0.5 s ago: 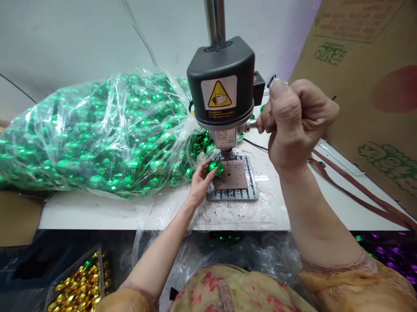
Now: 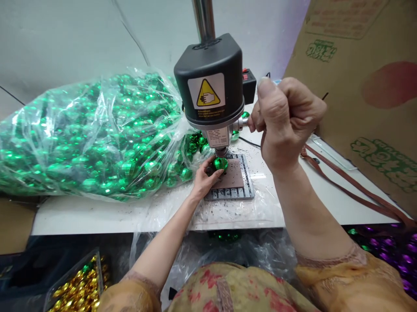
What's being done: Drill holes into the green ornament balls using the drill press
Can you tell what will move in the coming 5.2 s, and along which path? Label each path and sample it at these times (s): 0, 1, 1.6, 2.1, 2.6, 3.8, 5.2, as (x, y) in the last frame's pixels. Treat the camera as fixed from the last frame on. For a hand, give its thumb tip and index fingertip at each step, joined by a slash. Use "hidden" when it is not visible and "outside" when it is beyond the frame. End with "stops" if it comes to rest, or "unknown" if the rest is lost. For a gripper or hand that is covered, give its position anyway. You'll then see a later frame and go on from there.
drill press feed lever: (268, 111) (266, 129) (261, 140) (260, 144) (267, 127) (268, 113) (274, 112)
green ornament ball: (216, 169) (225, 170) (225, 170) (225, 170) (225, 170) hidden hidden
green ornament ball: hidden hidden hidden hidden hidden (206, 147) (223, 170)
right hand: (262, 79)/(274, 125) (262, 107)/(270, 145) (259, 128)/(271, 155) (256, 138)/(272, 163) (259, 106)/(266, 143) (259, 79)/(270, 124) (264, 73)/(268, 125)

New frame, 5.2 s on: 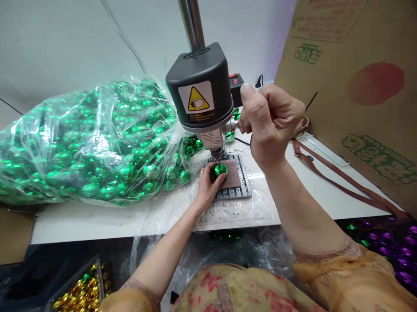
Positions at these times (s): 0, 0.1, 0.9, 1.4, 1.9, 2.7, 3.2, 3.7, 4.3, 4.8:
drill press feed lever: (258, 114) (258, 114) (251, 134) (250, 140) (251, 144) (254, 120) stops
green ornament ball: (220, 171) (222, 172) (222, 170) (222, 170) (222, 170) (230, 243) hidden hidden hidden hidden
green ornament ball: hidden hidden hidden hidden hidden hidden hidden (197, 145) (213, 168) (222, 171)
left hand: (225, 174)/(219, 164) (226, 173)/(220, 162) (227, 174)/(221, 161) (228, 173)/(222, 162) (227, 173)/(222, 161) (233, 253)/(236, 245) (199, 149)/(203, 144) (203, 147)/(200, 139) (213, 172)/(209, 160) (227, 176)/(219, 162)
right hand: (244, 81)/(255, 127) (244, 78)/(256, 126) (248, 118)/(258, 150) (246, 130)/(262, 156) (244, 140)/(261, 162) (243, 90)/(256, 129) (242, 94)/(258, 133) (240, 94)/(254, 134) (240, 93)/(256, 132) (241, 91)/(258, 131)

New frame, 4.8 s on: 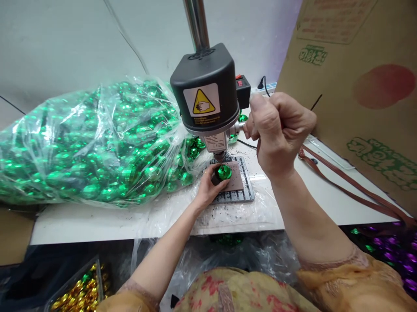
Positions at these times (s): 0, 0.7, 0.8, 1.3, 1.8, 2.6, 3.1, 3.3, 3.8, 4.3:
drill press feed lever: (262, 121) (258, 138) (258, 141) (256, 147) (258, 128) (260, 119) (261, 118) (262, 119) (264, 118) (266, 119)
green ornament ball: hidden hidden hidden hidden hidden hidden (200, 148) (202, 164) (215, 173) (221, 173)
left hand: (229, 178)/(221, 164) (230, 179)/(222, 164) (230, 179)/(223, 165) (230, 179)/(223, 165) (230, 178)/(221, 164) (201, 171)/(208, 164) (201, 156)/(202, 146) (206, 169)/(202, 156) (219, 176)/(215, 164) (226, 177)/(222, 163)
right hand: (251, 94)/(265, 135) (252, 129)/(266, 157) (253, 131)/(266, 158) (249, 141)/(267, 165) (250, 106)/(260, 143) (250, 90)/(264, 129) (250, 92)/(265, 133) (252, 90)/(263, 133) (255, 92)/(264, 134) (258, 91)/(263, 135)

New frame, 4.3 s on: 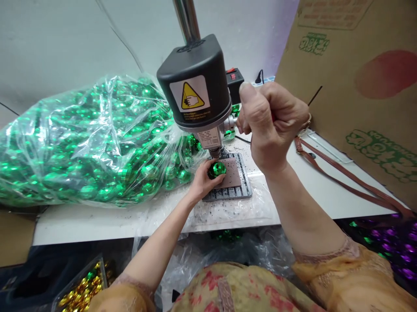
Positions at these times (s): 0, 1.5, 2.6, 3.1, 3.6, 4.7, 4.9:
drill press feed lever: (257, 113) (251, 144) (255, 105) (252, 105) (252, 103) (256, 106) (256, 105)
green ornament ball: (218, 170) (221, 170) (232, 239) hidden hidden hidden hidden
green ornament ball: hidden hidden hidden hidden (197, 146) (210, 165) (214, 165)
left hand: (224, 174)/(219, 160) (227, 175)/(219, 163) (234, 246)/(238, 237) (202, 161)/(207, 157) (204, 150)/(199, 141) (215, 167)/(208, 158) (220, 170)/(212, 158)
right hand: (245, 83)/(255, 130) (243, 137)/(257, 160) (240, 61)/(259, 108) (236, 65)/(257, 114) (238, 60)/(254, 115) (236, 66)/(259, 118) (238, 66)/(257, 118)

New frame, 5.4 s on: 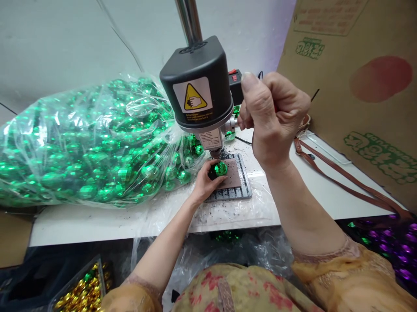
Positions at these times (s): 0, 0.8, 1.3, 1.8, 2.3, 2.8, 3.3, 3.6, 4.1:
drill press feed lever: (259, 107) (253, 133) (252, 138) (251, 143) (254, 109) (254, 110) (254, 111) (256, 112) (256, 118)
green ornament ball: (220, 170) (222, 170) (222, 170) (222, 170) (220, 171) (229, 245) hidden hidden hidden
left hand: (227, 176)/(220, 161) (230, 177)/(220, 161) (230, 176)/(221, 161) (230, 176)/(221, 161) (228, 176)/(216, 162) (229, 257)/(238, 247) (202, 193)/(209, 191) (198, 157)/(205, 149) (203, 158)/(200, 147)
right hand: (242, 67)/(259, 119) (247, 119)/(260, 150) (245, 130)/(261, 155) (244, 143)/(259, 164) (242, 74)/(261, 119) (244, 73)/(264, 115) (245, 72)/(258, 118) (245, 75)/(255, 121) (243, 83)/(253, 124)

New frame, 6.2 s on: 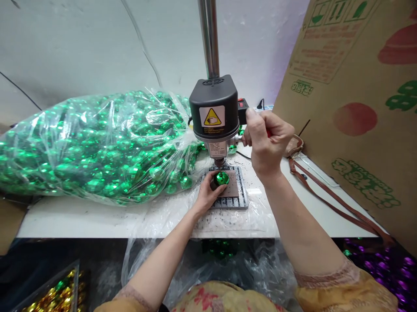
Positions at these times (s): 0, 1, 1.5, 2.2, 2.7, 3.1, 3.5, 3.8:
drill press feed lever: (257, 134) (251, 152) (251, 155) (257, 131) (260, 133) stops
green ornament ball: (222, 179) (222, 179) (221, 179) (231, 250) hidden hidden hidden hidden
green ornament ball: hidden hidden hidden hidden hidden (272, 152) (250, 197) (212, 179)
left hand: (226, 184)/(220, 172) (227, 184)/(221, 173) (227, 184)/(221, 172) (238, 261)/(237, 245) (268, 185)/(271, 181) (282, 152)/(280, 146) (255, 202)/(251, 188) (215, 180)/(208, 173)
right hand: (250, 109)/(255, 141) (249, 144)/(260, 167) (245, 153)/(258, 173) (245, 107)/(259, 138) (247, 110)/(260, 140) (247, 110)/(263, 138) (247, 111)/(262, 139) (247, 110)/(259, 140)

